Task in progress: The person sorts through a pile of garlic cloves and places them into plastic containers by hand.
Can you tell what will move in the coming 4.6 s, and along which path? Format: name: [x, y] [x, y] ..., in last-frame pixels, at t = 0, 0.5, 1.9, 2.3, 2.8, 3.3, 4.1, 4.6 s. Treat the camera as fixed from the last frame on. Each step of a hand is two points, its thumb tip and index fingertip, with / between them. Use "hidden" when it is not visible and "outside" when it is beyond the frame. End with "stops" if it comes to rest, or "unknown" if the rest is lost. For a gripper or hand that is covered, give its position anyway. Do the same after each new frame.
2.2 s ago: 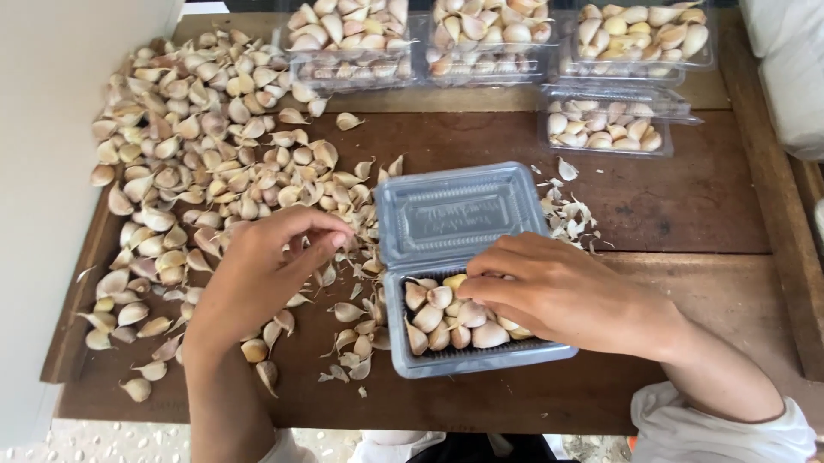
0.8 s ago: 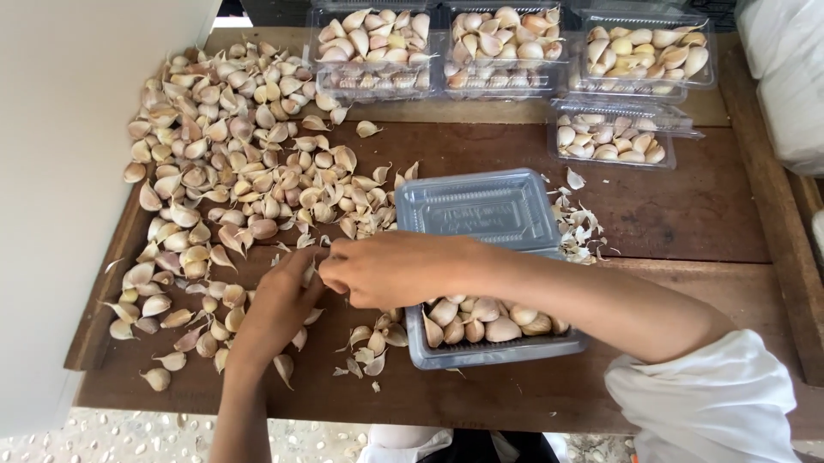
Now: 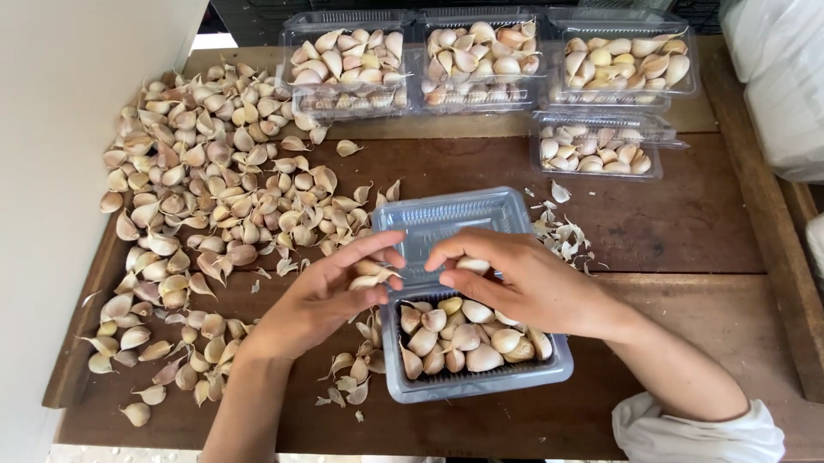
cream teardrop garlic clove: [369, 268] [351, 270] [323, 255] [342, 249] [360, 252] [442, 295] stops
plump pinkish garlic clove: [366, 282] [354, 281] [337, 264] [348, 268] [356, 278] [367, 278] [386, 280] [404, 292]
left hand: [382, 293]/[402, 240] [346, 298]/[381, 223] [331, 266]/[348, 213] [344, 266]/[367, 224] [357, 266]/[383, 236] [431, 305]/[454, 299] [389, 297]/[417, 259] [417, 311]/[435, 280]
right hand: [443, 274]/[430, 267] [391, 293]/[359, 258] [448, 352]/[403, 357] [483, 332]/[421, 363] [475, 330]/[423, 337] [447, 315]/[421, 280] [461, 307]/[454, 304] [443, 322]/[441, 304]

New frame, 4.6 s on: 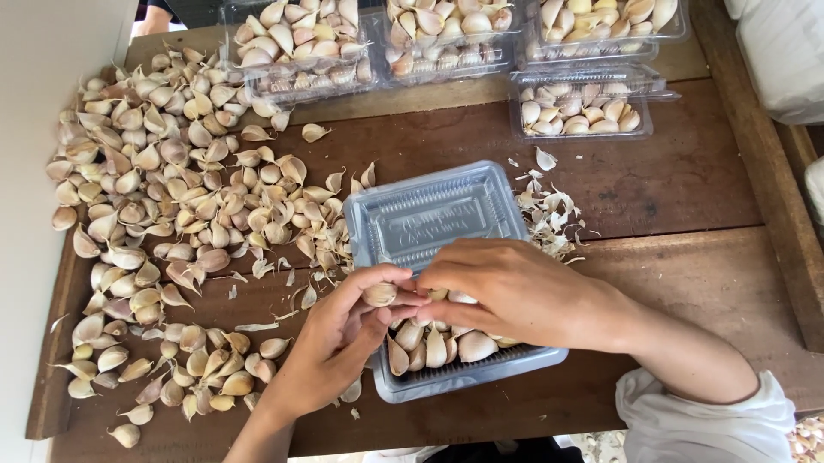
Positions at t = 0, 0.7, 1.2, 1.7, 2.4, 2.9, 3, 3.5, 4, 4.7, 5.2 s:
plump pinkish garlic clove: [379, 295] [398, 293] hidden hidden hidden hidden hidden [423, 313] stops
left hand: [394, 313]/[412, 277] [401, 318]/[411, 266] [422, 312]/[437, 291] [420, 319]/[446, 297] [423, 319]/[446, 300] [419, 319]/[443, 298] [419, 318]/[444, 299] [278, 239]/[281, 216] [321, 254]/[302, 219] [296, 247]/[284, 234] [266, 244]/[272, 222]
right hand: [424, 322]/[421, 301] [446, 294]/[424, 277] [465, 297]/[426, 273] [476, 289]/[433, 266] [514, 324]/[495, 306] [529, 289]/[524, 286] [519, 310]/[519, 297] [491, 306]/[468, 284] [340, 231]/[340, 233] [297, 248]/[309, 233] [295, 218]/[301, 227]

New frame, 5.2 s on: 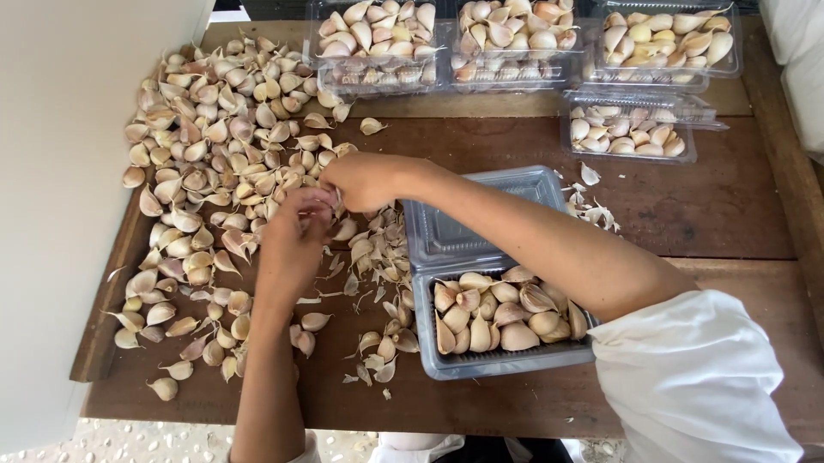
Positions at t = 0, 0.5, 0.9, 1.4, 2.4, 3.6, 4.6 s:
slender garlic clove: hidden hidden hidden hidden [386, 226] [392, 228] [406, 225]
left hand: [323, 220]/[330, 200] [355, 244]/[356, 230] [344, 250]/[344, 239] [320, 225]/[327, 223] [386, 240]/[408, 213] [389, 233]/[404, 219] [400, 228]/[409, 206]
right hand: [349, 200]/[351, 210] [386, 217]/[353, 212] [364, 205]/[358, 196] [350, 204]/[356, 212] [579, 273]/[576, 275] [576, 275]/[561, 271] [580, 278]/[561, 273]

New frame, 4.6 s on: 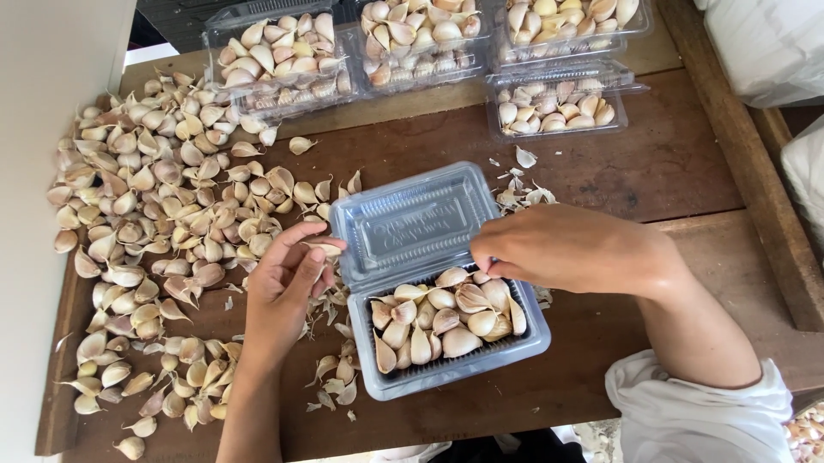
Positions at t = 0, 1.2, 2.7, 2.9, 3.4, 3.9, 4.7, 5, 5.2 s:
slender garlic clove: [324, 248] [508, 258] hidden hidden hidden hidden hidden hidden hidden
left hand: [318, 253]/[326, 227] [350, 277]/[351, 265] [321, 265]/[332, 242] [314, 263]/[332, 242] [287, 258]/[315, 246] [283, 253]/[287, 232] [342, 260]/[323, 215] [343, 259]/[320, 206] [341, 258]/[318, 204]
right hand: [502, 273]/[487, 270] [519, 259]/[539, 257] [501, 299]/[478, 298] [499, 304]/[453, 282] [409, 274]/[365, 283] [372, 233]/[332, 219] [483, 218]/[470, 157] [482, 217]/[474, 161] [475, 208]/[468, 146]

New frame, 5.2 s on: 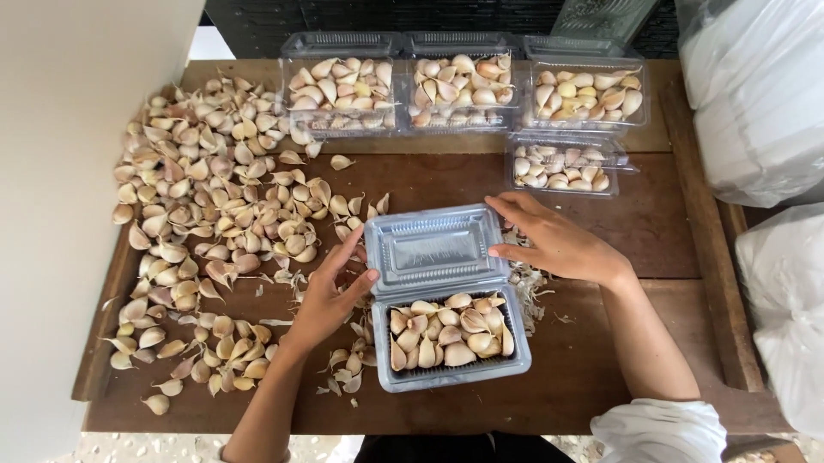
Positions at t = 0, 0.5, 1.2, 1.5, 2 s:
left hand: [373, 270]/[359, 222] [373, 269]/[357, 221] [364, 261]/[362, 222] [358, 259]/[361, 222] [369, 269]/[360, 226]
right hand: [489, 251]/[490, 198] [487, 245]/[484, 198] [490, 252]/[487, 207] [491, 249]/[484, 209] [506, 272]/[491, 228]

